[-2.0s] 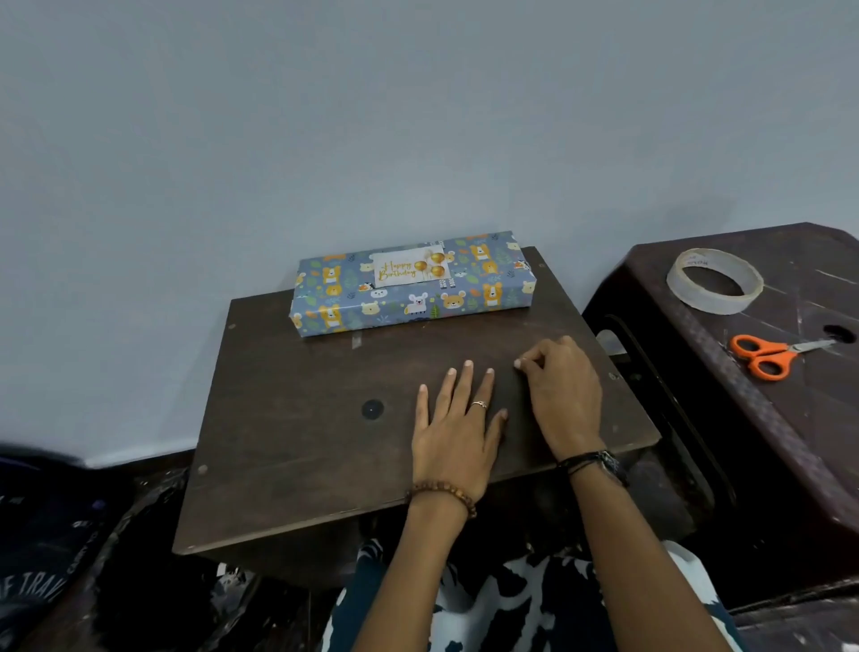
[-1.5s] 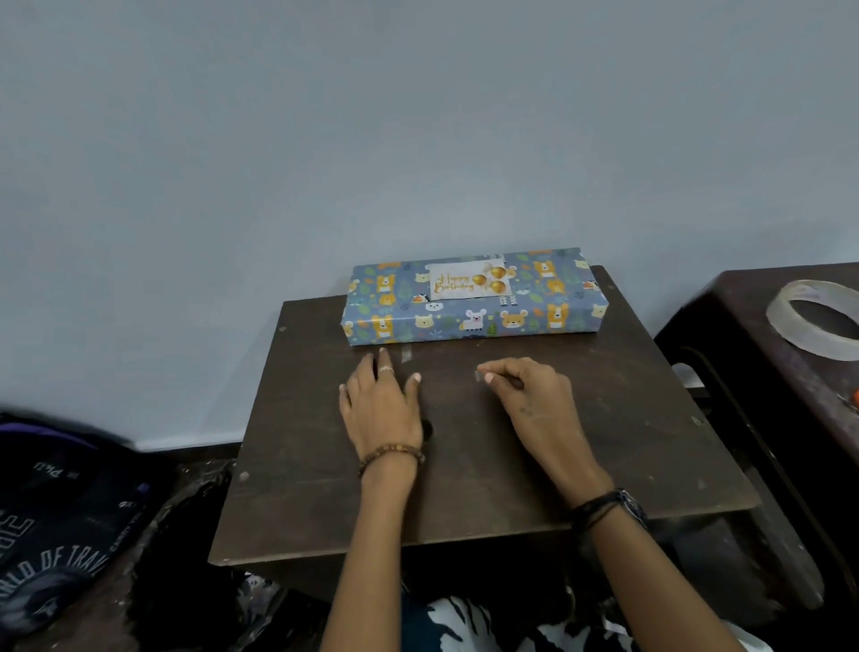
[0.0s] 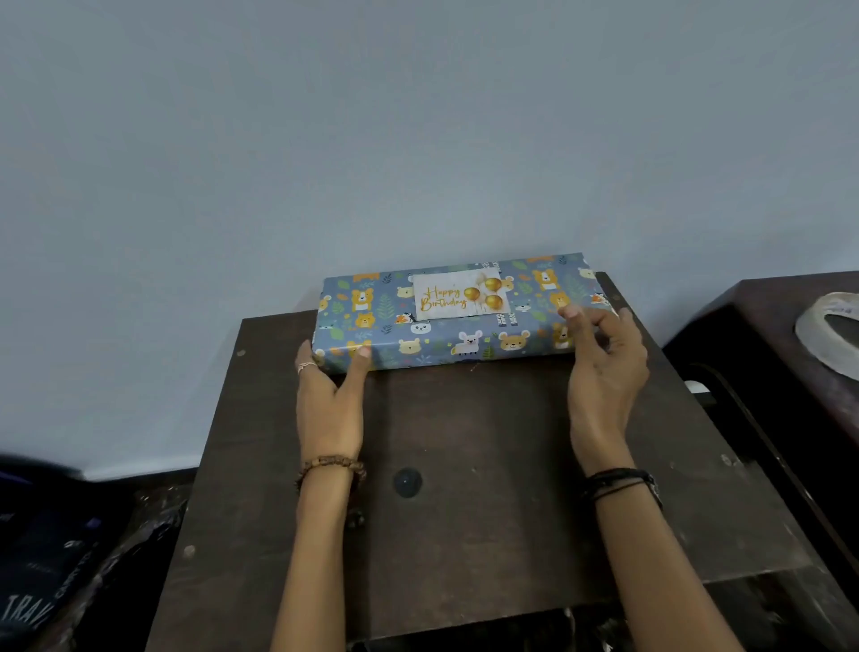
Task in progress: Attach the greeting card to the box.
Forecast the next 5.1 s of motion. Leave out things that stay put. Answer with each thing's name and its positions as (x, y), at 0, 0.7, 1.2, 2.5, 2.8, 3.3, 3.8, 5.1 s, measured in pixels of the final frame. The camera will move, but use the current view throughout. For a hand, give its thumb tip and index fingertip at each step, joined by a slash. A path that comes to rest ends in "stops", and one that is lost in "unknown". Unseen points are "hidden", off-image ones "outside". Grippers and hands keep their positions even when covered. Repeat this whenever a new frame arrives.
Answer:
blue wrapped gift box with birthday card: (459, 312) (456, 465) (452, 477) stops
scrap of clear tape: hidden (312, 352) (312, 352) hidden (329, 327) (340, 365) (365, 450) hidden
left hand: (363, 343)/(317, 329) (283, 498)/(240, 525) (340, 454)/(325, 418) (346, 376)/(336, 384) (346, 376)/(335, 387) (343, 372)/(330, 372) (437, 418)/(418, 398) unknown
right hand: (568, 303)/(558, 319) (632, 492)/(613, 509) (416, 444)/(412, 429) (312, 328)/(323, 322) (319, 301)/(330, 318) (334, 298)/(336, 307) (417, 439)/(402, 439) unknown

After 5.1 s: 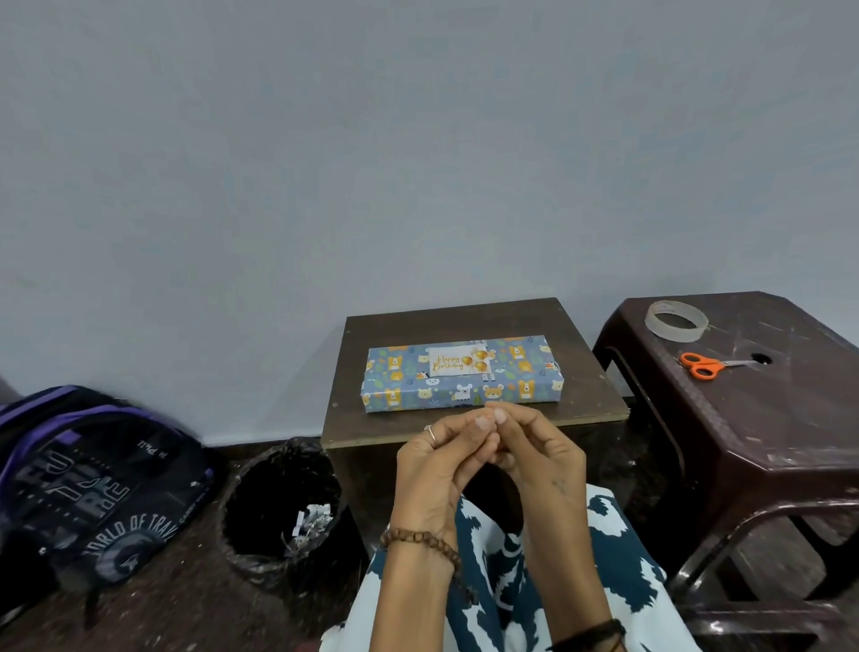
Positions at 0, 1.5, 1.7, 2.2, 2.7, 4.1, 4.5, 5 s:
left hand: (491, 422)/(498, 417) (472, 443)/(460, 412) (448, 435)/(436, 408) (329, 439)/(316, 422) (264, 462)/(264, 454) (266, 510)/(268, 503) (235, 438)/(239, 430) (409, 377)/(396, 362)
right hand: (493, 413)/(480, 408) (477, 429)/(487, 400) (452, 430)/(459, 401) (374, 408)/(359, 405) (276, 432)/(262, 418) (283, 484)/(279, 483) (259, 425)/(247, 421) (488, 363)/(478, 349)

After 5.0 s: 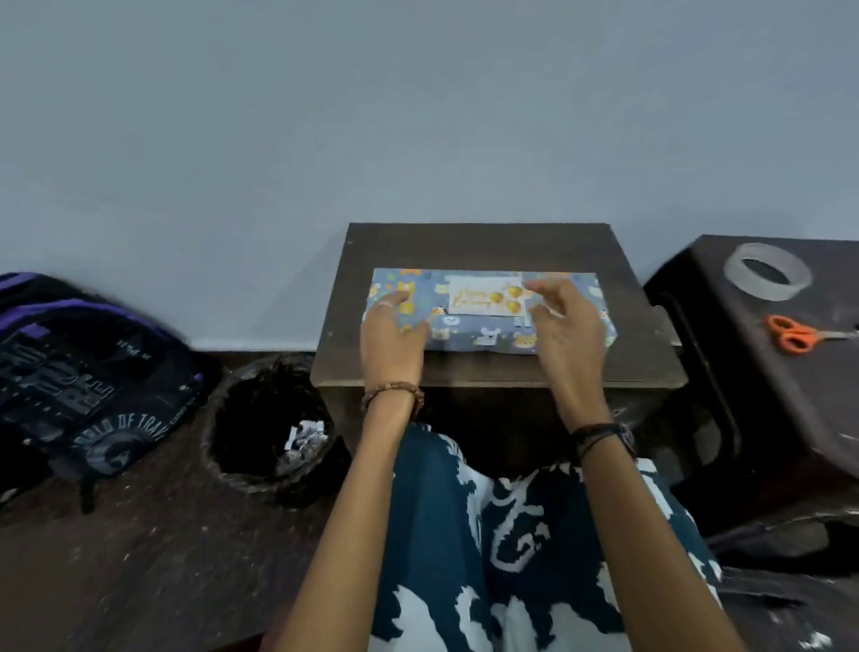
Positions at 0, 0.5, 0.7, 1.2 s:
blue wrapped gift box with birthday card: (486, 309) (474, 285) (474, 281) (479, 299)
left hand: (424, 313)/(408, 291) (408, 285)/(378, 284) (407, 279)/(372, 269) (415, 280)/(373, 270)
right hand: (532, 308)/(520, 287) (557, 285)/(600, 272) (562, 278)/(599, 262) (560, 271)/(592, 255)

